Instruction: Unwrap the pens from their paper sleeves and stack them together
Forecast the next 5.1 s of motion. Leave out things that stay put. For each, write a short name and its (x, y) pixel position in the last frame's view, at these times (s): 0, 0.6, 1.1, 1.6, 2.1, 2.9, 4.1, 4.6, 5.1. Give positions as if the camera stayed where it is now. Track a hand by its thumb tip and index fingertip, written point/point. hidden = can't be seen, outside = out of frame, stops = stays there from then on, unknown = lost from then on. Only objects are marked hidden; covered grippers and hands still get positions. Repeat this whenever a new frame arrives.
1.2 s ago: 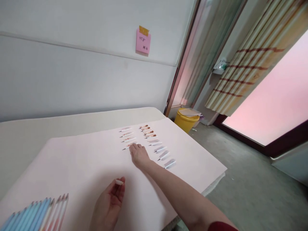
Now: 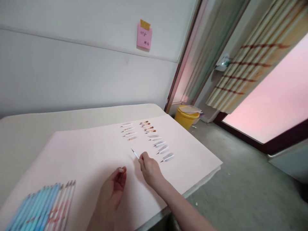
pink patterned pen barrel: (132, 138) (132, 138) (132, 138) (132, 138) (132, 138) (132, 143) (136, 177) stops
pale pink pen grip with tip: (121, 170) (120, 170) (129, 169) (131, 169) (130, 175) (115, 172) (112, 173) (117, 172) (118, 173)
white pen refill: (136, 155) (130, 175) (139, 177) (138, 174) (138, 176) (125, 173) (123, 174) (126, 174) hidden
left hand: (122, 171)/(119, 169) (120, 169)/(120, 167) (131, 170)/(131, 167) (135, 170)/(136, 171) (134, 175)/(132, 176) (115, 172)/(112, 172) (115, 172)/(113, 172) (120, 171)/(118, 172) (119, 171)/(117, 172)
right hand: (141, 159)/(140, 160) (138, 179)/(134, 181) (138, 176)/(136, 173) (141, 173)/(143, 170) (136, 178)/(135, 172) (134, 143)/(134, 144) (140, 178)/(138, 178) stops

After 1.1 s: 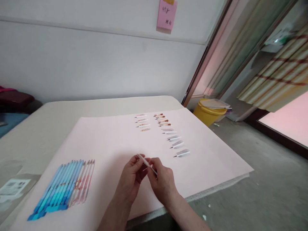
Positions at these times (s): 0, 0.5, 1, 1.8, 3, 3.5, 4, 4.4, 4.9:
pink patterned pen barrel: (145, 130) (145, 130) (145, 130) (145, 134) (147, 167) stops
pale pink pen grip with tip: (141, 158) (143, 158) (142, 164) (128, 159) (125, 159) (130, 159) stops
white pen refill: (150, 167) (150, 164) (149, 166) (136, 161) (135, 162) (138, 163) hidden hidden hidden
left hand: (143, 159)/(143, 156) (147, 160)/(148, 161) (146, 165)/(144, 166) (127, 158)/(125, 159) (128, 158)/(126, 158) (132, 158)/(131, 159) (131, 159)/(130, 159) (130, 158)/(129, 158) (130, 156)/(130, 157)
right hand: (150, 167)/(148, 164) (153, 164)/(155, 162) (148, 169)/(147, 162) (147, 134)/(147, 135) (152, 169)/(149, 168) stops

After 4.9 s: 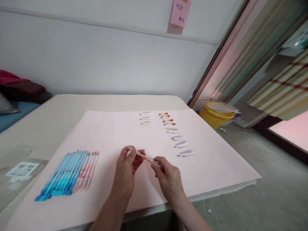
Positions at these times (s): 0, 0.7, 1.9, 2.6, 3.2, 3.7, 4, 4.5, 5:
pink patterned pen barrel: (153, 162) (148, 162) (144, 168) (141, 171) stops
left hand: (135, 149)/(135, 150) (135, 151)/(134, 148) (134, 149)/(134, 152) (132, 148)/(131, 145) (131, 148)/(129, 143) (133, 149)/(128, 143) (134, 150)/(127, 142) (135, 151)/(128, 142) (138, 152)/(132, 142)
right hand: (154, 164)/(152, 162) (152, 165)/(153, 170) (148, 170)/(145, 176) (144, 173)/(145, 183) (144, 171)/(145, 180) (144, 171)/(145, 180) (144, 172)/(143, 177) stops

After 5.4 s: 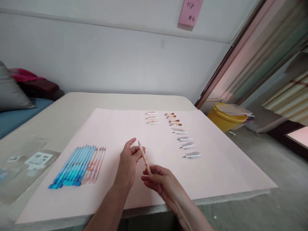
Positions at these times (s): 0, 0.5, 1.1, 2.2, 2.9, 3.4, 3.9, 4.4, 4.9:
pink patterned pen barrel: (147, 167) (144, 164) (146, 167) hidden (102, 171) stops
pale pink pen grip with tip: (141, 148) (134, 147) (139, 148) hidden (105, 155) (107, 153) stops
pink patterned pen barrel: (153, 121) (153, 121) (153, 121) (153, 121) (153, 121) (153, 121) (153, 121) (155, 124) (159, 158)
white pen refill: (153, 123) (153, 123) (153, 123) (153, 123) (153, 123) (153, 123) (153, 123) (151, 126) (155, 158)
left hand: (143, 148)/(137, 139) (135, 146)/(129, 140) (139, 147)/(133, 139) (156, 174)/(164, 164) (149, 176)/(157, 164) (143, 159)/(147, 152) (149, 152)/(149, 151) (149, 151)/(148, 150) (151, 160)/(151, 158)

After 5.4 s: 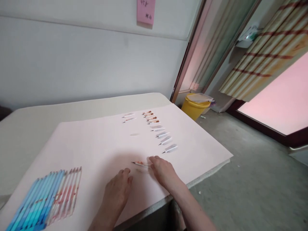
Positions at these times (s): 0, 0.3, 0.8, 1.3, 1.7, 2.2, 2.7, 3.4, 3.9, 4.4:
white pen refill: (140, 165) (140, 165) (140, 165) (140, 165) (142, 166) (141, 166) (132, 172) (133, 172) (130, 170) (122, 168)
pale pink pen grip with tip: hidden hidden hidden (138, 177) (122, 172) (121, 171) (115, 170) (122, 168) (119, 169) (110, 168)
left hand: (129, 176)/(130, 173) (131, 180)/(131, 184) (133, 180)/(135, 181) (137, 174)/(137, 176) (122, 168)/(123, 169) (120, 169)/(119, 168) (114, 168)/(114, 168) (126, 167)/(127, 167) (120, 168)/(119, 169) (112, 166)/(110, 168)
right hand: (154, 165)/(150, 163) (155, 167)/(152, 166) (150, 171)/(146, 170) (143, 174)/(142, 175) (154, 165)/(149, 166) (150, 166)/(148, 168) (143, 175)/(142, 176) (139, 173)/(138, 180) (146, 162)/(146, 166) (142, 167)/(141, 165)

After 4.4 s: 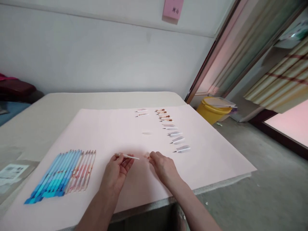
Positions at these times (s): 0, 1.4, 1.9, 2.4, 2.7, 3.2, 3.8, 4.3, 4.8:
pink patterned pen barrel: (148, 157) (143, 162) (142, 164) (142, 165) (139, 163) stops
pale pink pen grip with tip: (122, 155) (129, 154) stops
left hand: (124, 154)/(123, 155) (130, 152)/(130, 154) (130, 152)/(130, 154) (130, 151)/(132, 152) (131, 151)/(130, 153) (131, 152)/(129, 147) (130, 152)/(126, 147) (131, 152)/(126, 145) (130, 151)/(124, 145)
right hand: (152, 160)/(151, 159) (147, 165)/(145, 167) (145, 165)/(143, 168) (144, 163)/(143, 169) (143, 166)/(143, 171) (142, 167)/(142, 174) stops

